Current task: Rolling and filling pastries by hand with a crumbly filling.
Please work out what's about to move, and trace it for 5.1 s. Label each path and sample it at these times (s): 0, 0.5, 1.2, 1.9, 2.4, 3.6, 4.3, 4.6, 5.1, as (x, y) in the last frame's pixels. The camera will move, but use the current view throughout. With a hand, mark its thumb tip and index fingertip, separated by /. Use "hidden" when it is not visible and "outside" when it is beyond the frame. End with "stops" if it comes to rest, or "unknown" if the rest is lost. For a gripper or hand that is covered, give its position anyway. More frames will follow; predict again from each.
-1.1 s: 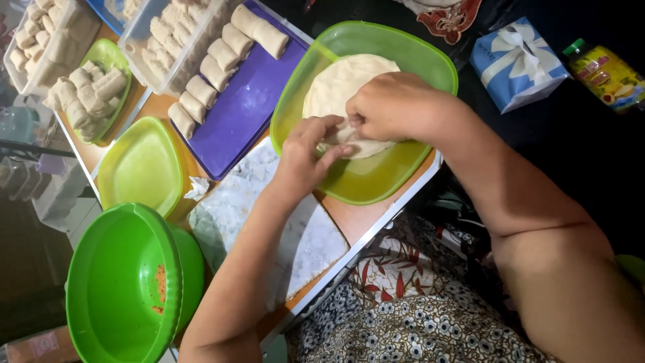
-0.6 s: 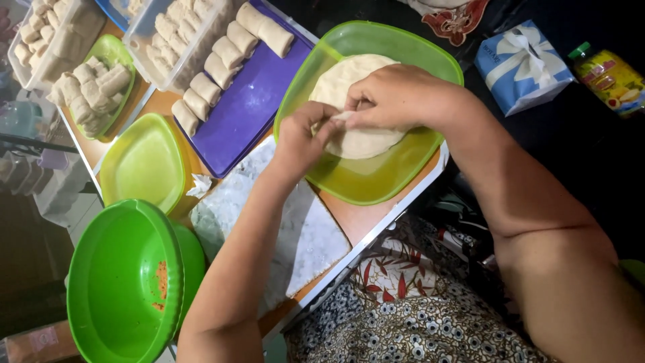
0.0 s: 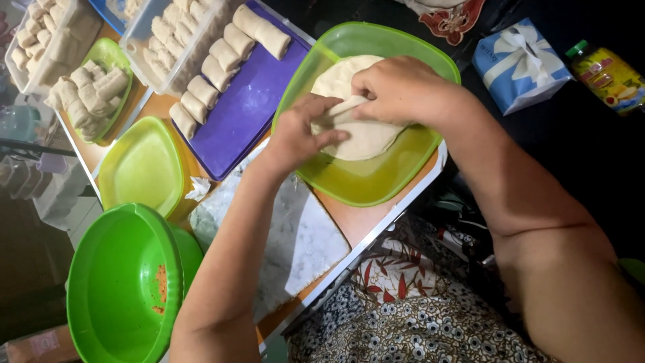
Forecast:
thin round pastry wrapper: (350, 101) (355, 101) (355, 88) (303, 64) (264, 297) (243, 262) (244, 267) (238, 271) (228, 303)
left hand: (347, 139)/(339, 105) (335, 107)/(332, 101) (334, 69)/(332, 68) (264, 58)/(259, 52) (233, 291)/(238, 275) (213, 250)/(204, 242) (297, 297)/(276, 292) (269, 291)/(263, 292) (198, 315)/(213, 299)
right hand: (358, 117)/(366, 102) (358, 103)/(362, 91) (353, 52)/(354, 49) (282, 28)/(281, 18) (243, 258)/(245, 249) (221, 221)/(214, 219) (277, 244)/(264, 246) (273, 255)/(265, 249) (199, 275)/(214, 274)

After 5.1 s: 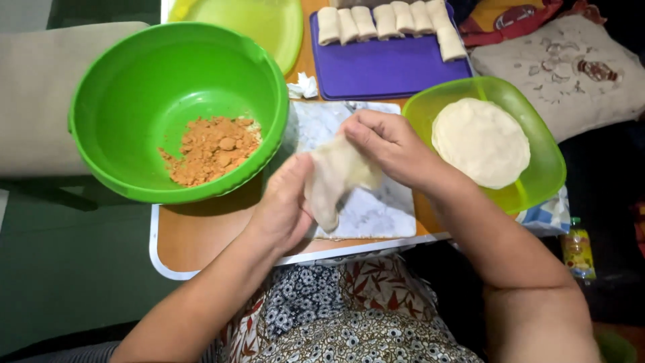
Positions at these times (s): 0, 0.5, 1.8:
thin round pastry wrapper: (339, 175) (337, 209) (373, 223)
left hand: (307, 160)/(322, 160) (322, 187)/(331, 187) (337, 235)/(343, 224)
right hand: (348, 131)/(342, 143) (354, 202)/(351, 185) (391, 205)/(387, 218)

